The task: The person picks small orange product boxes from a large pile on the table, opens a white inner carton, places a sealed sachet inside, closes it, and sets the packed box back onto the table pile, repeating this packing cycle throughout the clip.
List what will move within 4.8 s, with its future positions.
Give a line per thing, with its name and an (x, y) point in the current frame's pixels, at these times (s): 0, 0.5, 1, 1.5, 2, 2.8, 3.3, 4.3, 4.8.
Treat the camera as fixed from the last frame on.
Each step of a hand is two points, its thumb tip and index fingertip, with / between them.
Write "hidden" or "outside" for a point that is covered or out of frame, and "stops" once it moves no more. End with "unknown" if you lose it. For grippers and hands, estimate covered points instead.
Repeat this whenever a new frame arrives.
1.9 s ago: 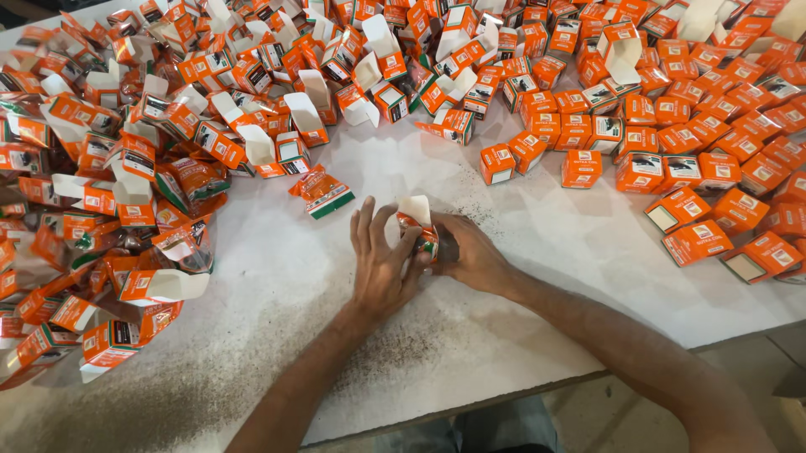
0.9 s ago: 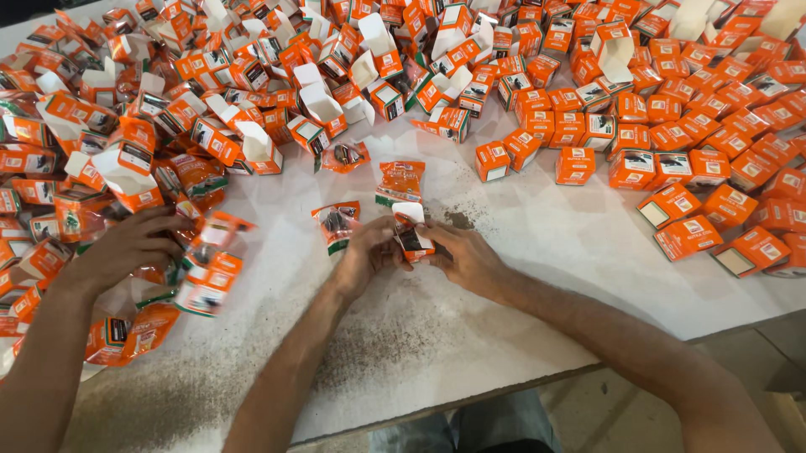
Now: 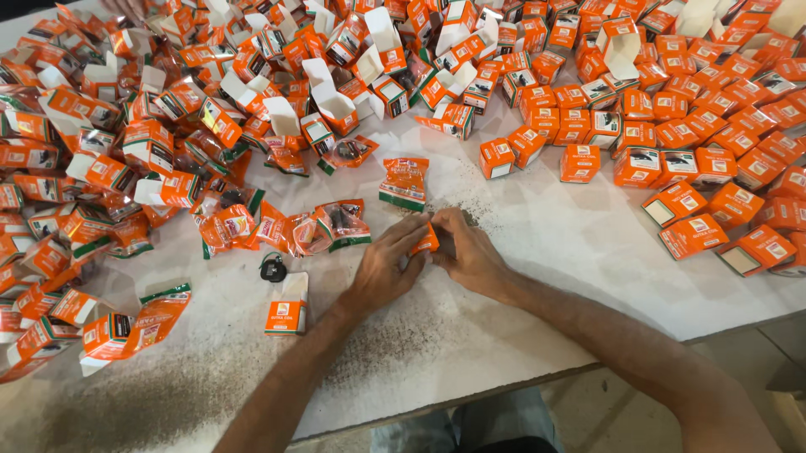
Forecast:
small orange carton: (424, 239) (417, 234) (475, 163) hidden hidden hidden hidden hidden hidden
small black round part: (273, 268) (273, 268) (273, 268) (250, 260) (291, 273) outside (0, 382) stops
small orange carton: (286, 310) (286, 310) (286, 310) (286, 310) (286, 310) (286, 310) (358, 234) (423, 230) (422, 229)
orange sealed sachet: (343, 223) (343, 223) (343, 223) (343, 223) (343, 223) (345, 222) (344, 224) (422, 237) (424, 233)
small orange carton: (496, 157) (496, 157) (498, 149) (524, 121) stops
small orange carton: (526, 146) (526, 146) (525, 135) (553, 108) stops
left hand: (423, 255)/(425, 228) (405, 265)/(413, 251) (399, 256)/(397, 229) (267, 269)/(232, 245) (299, 264)/(277, 225) (60, 398)/(6, 380) (354, 269)/(331, 241) (422, 241)/(420, 218) (418, 218)/(412, 208)
right hand: (428, 257)/(436, 219) (419, 254)/(425, 213) (471, 180)/(483, 144) (419, 208)/(436, 145) (359, 279)/(344, 230) (357, 271)/(339, 236) (372, 283)/(360, 254) (428, 261)/(427, 218) (430, 258)/(433, 214)

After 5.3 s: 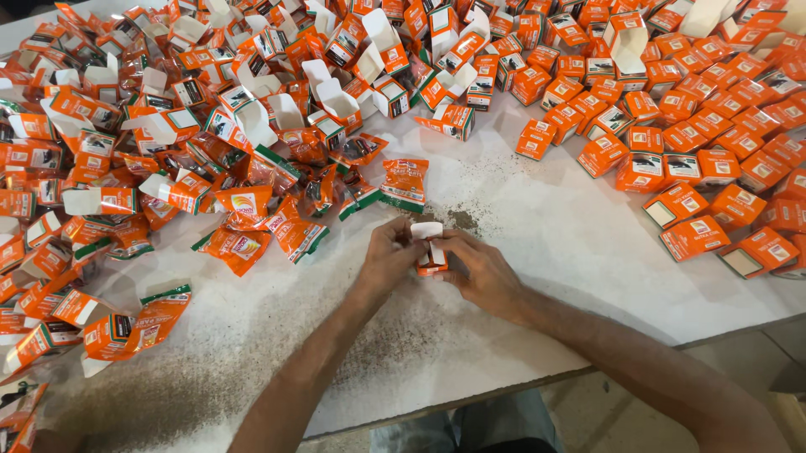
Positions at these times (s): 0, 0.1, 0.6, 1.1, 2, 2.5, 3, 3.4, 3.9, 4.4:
small orange carton: (429, 250) (431, 252) (438, 254) (574, 161) stops
small orange carton: (452, 121) (452, 121) (452, 121) (452, 121) (454, 235) (434, 242) (433, 245) (433, 246) (440, 252) (437, 243)
orange sealed sachet: (403, 184) (403, 184) (403, 184) (403, 184) (413, 199) (436, 247) (437, 247) (434, 251) hidden hidden
left hand: (426, 242)/(428, 234) (424, 247)/(428, 230) (438, 277)/(433, 266) (476, 128)/(453, 92) (416, 212)/(421, 188) (437, 263)/(437, 240) (434, 241)/(431, 233) (419, 246)/(429, 237) (442, 269)/(442, 247) (433, 268)/(435, 247)
right hand: (435, 277)/(436, 243) (436, 277)/(440, 244) (439, 275)/(445, 241) (500, 191)/(530, 147) (465, 255)/(460, 213) (445, 271)/(440, 234) (447, 270)/(448, 228) (453, 270)/(441, 244) (448, 266)/(458, 238) (453, 259)/(446, 241)

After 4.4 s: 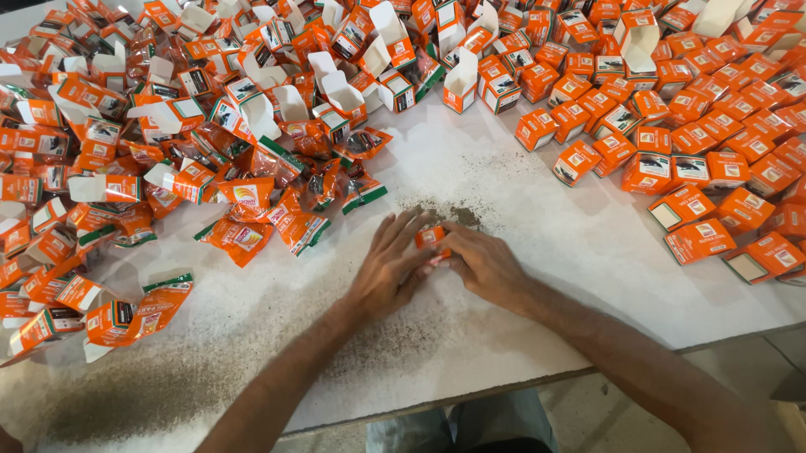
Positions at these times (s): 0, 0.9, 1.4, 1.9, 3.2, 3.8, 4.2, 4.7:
small orange carton: (433, 240) (544, 150) stops
small orange carton: hidden (442, 216) (431, 240) (428, 238) (425, 244) (430, 249) (439, 231) (511, 151)
orange sealed sachet: (361, 191) (362, 184) (391, 230) (427, 239) hidden hidden hidden hidden
small orange carton: hidden (363, 105) (363, 105) (363, 105) (363, 105) (363, 105) (363, 105) (375, 67)
left hand: (428, 266)/(431, 245) (371, 192)/(366, 169) (403, 255)/(391, 242) (431, 255)/(428, 238) (421, 240)/(427, 232) (424, 264)/(423, 251) (421, 260)/(425, 233) (378, 73)/(382, 66)
right hand: (448, 258)/(442, 239) (441, 234)/(445, 197) (438, 268)/(437, 230) (433, 271)/(432, 227) (437, 269)/(433, 240) (433, 270)/(437, 241) (453, 244)/(447, 225) (459, 202)/(473, 160)

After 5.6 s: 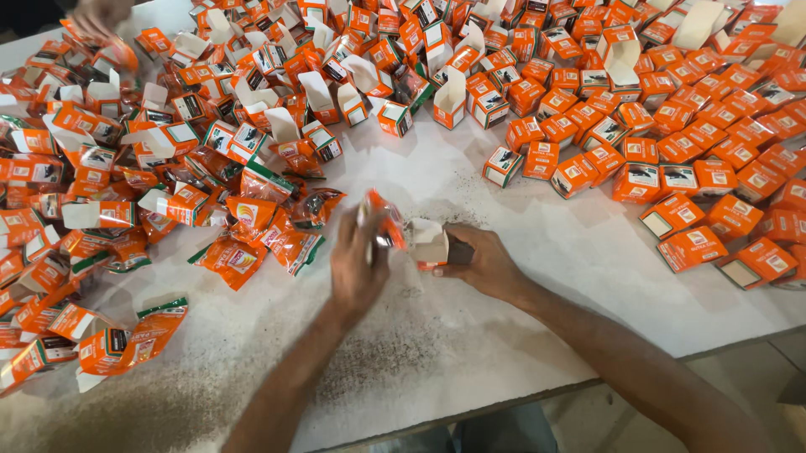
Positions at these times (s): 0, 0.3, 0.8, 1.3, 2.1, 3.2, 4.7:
small orange carton: (429, 247) (417, 258) (411, 257) (409, 256) (419, 265) hidden hidden
orange sealed sachet: (384, 221) (419, 265) (416, 261) (409, 261) hidden hidden hidden
left hand: (384, 245)/(386, 219) (417, 283)/(415, 255) (413, 256)/(399, 236) (393, 253)/(411, 252) (419, 275)/(417, 265) (393, 266)/(388, 238) (197, 150)/(210, 145)
right hand: (435, 275)/(435, 234) (423, 290)/(417, 247) (422, 290)/(424, 234) (432, 284)/(422, 247) (425, 285)/(435, 248) (482, 138)/(498, 95) (394, 11)/outside

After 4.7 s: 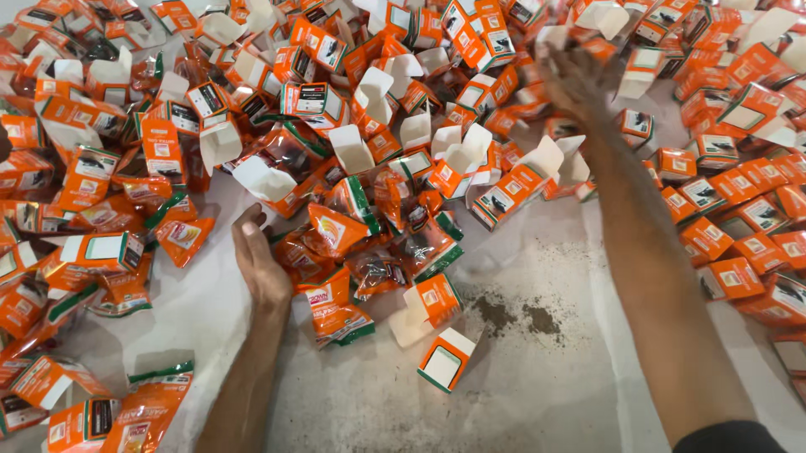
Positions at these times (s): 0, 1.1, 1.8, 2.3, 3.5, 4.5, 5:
small orange carton: (446, 360) hidden outside outside outside outside outside
orange sealed sachet: hidden hidden (390, 348) (387, 301) outside hidden hidden
left hand: (245, 225)/(257, 206) (471, 375)/(475, 344) outside (416, 312)/(394, 290) outside outside outside
right hand: (526, 54)/(538, 28) (598, 218)/(604, 187) outside/(524, 407) outside outside outside outside

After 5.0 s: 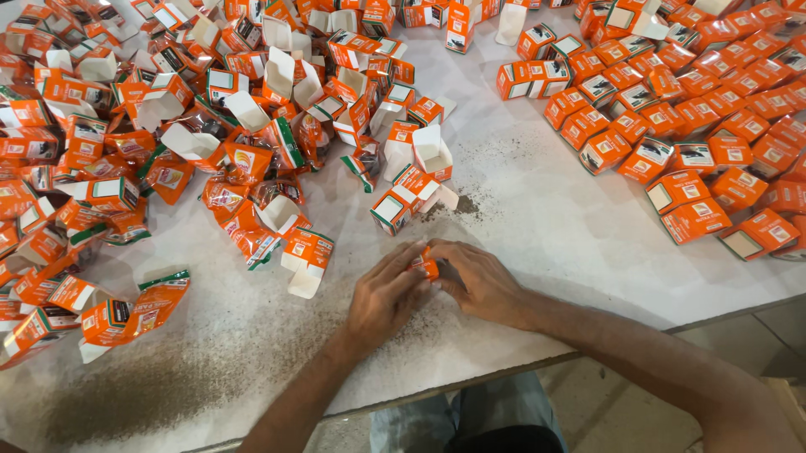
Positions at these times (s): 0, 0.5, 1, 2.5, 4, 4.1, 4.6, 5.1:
small orange carton: (427, 263) (525, 118) stops
small orange carton: (403, 201) (399, 195) (428, 240) (424, 247) (431, 254) (429, 253) (567, 145) (567, 145)
orange sealed sachet: (363, 165) (363, 165) (363, 165) (427, 253) hidden hidden hidden hidden
small orange carton: (432, 154) (432, 154) (432, 154) (432, 154) (432, 154) (432, 154) (440, 131) (448, 210)
left hand: (430, 287)/(423, 270) (403, 228)/(385, 197) (409, 177)/(406, 139) (424, 249)/(404, 225) (438, 283)/(425, 270) (438, 288)/(422, 272) (450, 185)/(458, 155) (356, 164)/(339, 131)
right hand: (439, 284)/(430, 253) (455, 246)/(460, 217) (431, 258)/(425, 236) (436, 280)/(431, 233) (439, 276)/(438, 252) (442, 276)/(434, 253) (469, 216)/(507, 157) (452, 234)/(460, 193)

